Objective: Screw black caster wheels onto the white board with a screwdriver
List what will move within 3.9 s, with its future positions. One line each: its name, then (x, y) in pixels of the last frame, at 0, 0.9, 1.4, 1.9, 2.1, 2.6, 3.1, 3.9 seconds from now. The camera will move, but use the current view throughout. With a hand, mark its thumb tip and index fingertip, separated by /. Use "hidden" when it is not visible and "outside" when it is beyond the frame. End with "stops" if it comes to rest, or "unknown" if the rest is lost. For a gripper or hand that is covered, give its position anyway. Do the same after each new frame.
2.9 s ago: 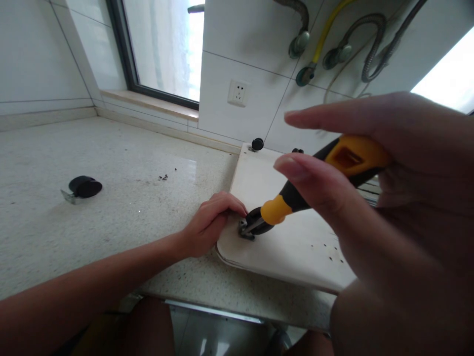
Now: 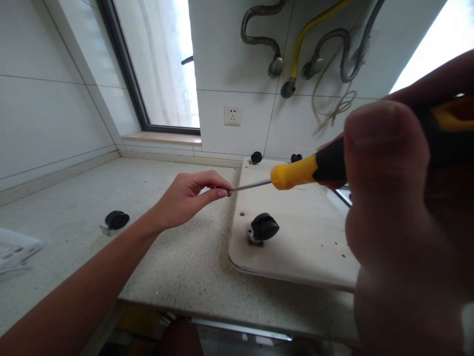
yellow and black screwdriver: hidden hidden (247, 190) (245, 190) (244, 187) (244, 187) (223, 196) (263, 181)
small dark screw: (229, 192) (249, 223) (245, 232) hidden hidden hidden hidden (236, 232)
left hand: (229, 191)/(233, 192) (244, 214)/(258, 219) (246, 223)/(261, 222) (246, 225)/(264, 221) (246, 225)/(263, 221) (245, 225)/(259, 225) unknown

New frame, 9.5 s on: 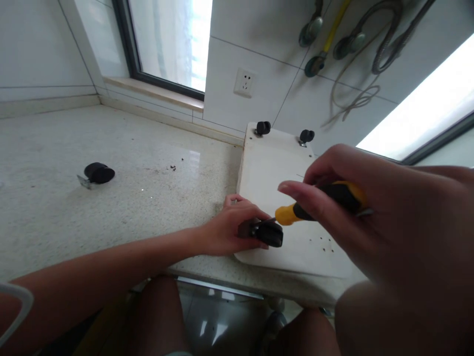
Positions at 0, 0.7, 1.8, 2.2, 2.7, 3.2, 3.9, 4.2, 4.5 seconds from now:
yellow and black screwdriver: (304, 210) (308, 230) (304, 237) (291, 227) (282, 229) (284, 228) (286, 225) (286, 227) (292, 220)
black caster wheel: (267, 233) (265, 229) (260, 227) (266, 231) stops
right hand: (272, 249)/(274, 212) (300, 229)/(319, 209) (314, 251)/(303, 222) (308, 233)/(284, 214) (295, 226)/(282, 223) (309, 227)/(291, 222) (297, 230)/(296, 223) (301, 231)/(296, 223) (298, 224)/(301, 216)

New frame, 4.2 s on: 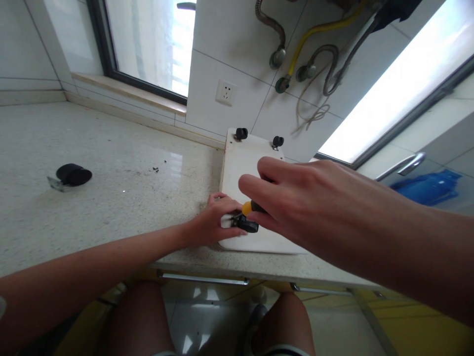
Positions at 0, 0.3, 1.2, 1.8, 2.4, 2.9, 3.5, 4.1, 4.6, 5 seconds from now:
yellow and black screwdriver: (255, 207) (259, 202) (264, 194) (261, 198) (272, 198) (333, 199) (303, 205) (297, 204) (302, 203) (304, 204)
white board: (247, 170) (247, 170) (247, 170) (247, 170) (247, 170) (247, 170) (272, 185) (275, 188) stops
black caster wheel: (73, 175) (73, 175) (73, 175) (73, 175) (73, 175) (73, 175) (73, 175) (112, 159) (139, 149) (314, 197)
black caster wheel: (247, 223) (248, 223) (247, 222) (247, 222) (247, 222) (248, 219) (247, 199) (237, 194) stops
left hand: (246, 232)/(245, 216) (246, 233)/(245, 217) (245, 233)/(246, 214) (246, 233)/(245, 217) (246, 234)/(247, 214) (246, 233)/(250, 205) (236, 208)/(242, 187) (152, 170)/(124, 162) (166, 153)/(149, 140) (331, 212)/(317, 189)
right hand: (265, 209)/(260, 202) (264, 205)/(264, 197) (253, 201)/(283, 186) (266, 205)/(276, 192) (262, 198)/(300, 201) (338, 209)/(326, 217) (316, 214)/(307, 213) (314, 214)/(304, 209) (317, 213)/(309, 210) (318, 212)/(310, 211)

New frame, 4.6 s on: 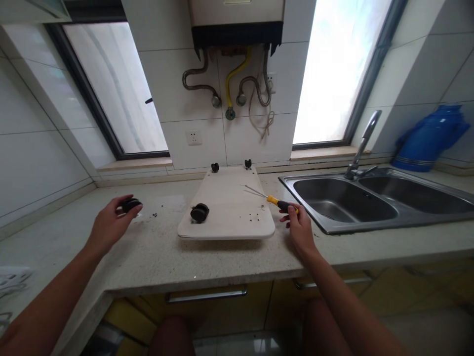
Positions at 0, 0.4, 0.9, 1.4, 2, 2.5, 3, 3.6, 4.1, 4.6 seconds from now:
yellow and black screwdriver: (274, 201) (280, 200) (280, 200) (279, 200) (282, 200) (287, 200) (289, 198) (288, 199) stops
white board: (230, 199) (230, 199) (230, 199) (230, 199) (230, 199) (230, 199) (224, 219) (221, 217) stops
black caster wheel: (130, 206) (247, 196) (250, 210) (251, 210) (241, 243) stops
left hand: (145, 202)/(136, 197) (255, 204)/(250, 189) (258, 221)/(257, 205) (256, 221)/(260, 203) (249, 247)/(246, 215) (214, 240)/(228, 228) (196, 284)/(215, 262) (156, 213)/(150, 211) (157, 214)/(152, 212) (159, 211)/(154, 209)
right hand: (287, 205)/(285, 205) (291, 203)/(290, 204) (291, 203)/(289, 204) (290, 203)/(289, 204) (293, 203)/(291, 204) (298, 202)/(297, 204) stops

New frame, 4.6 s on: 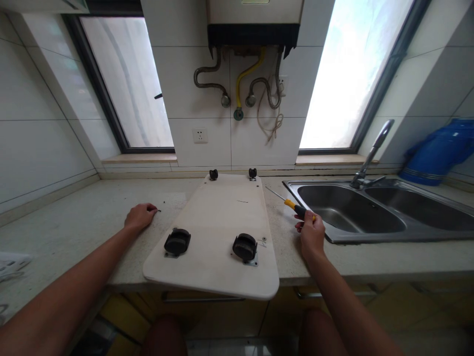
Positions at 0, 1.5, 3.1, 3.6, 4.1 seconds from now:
small dark screw: (159, 211) hidden (190, 255) hidden hidden
left hand: (161, 207)/(156, 205) (147, 209)/(142, 208) (194, 251)/(194, 248) (201, 258)/(205, 229) (246, 267)/(249, 230)

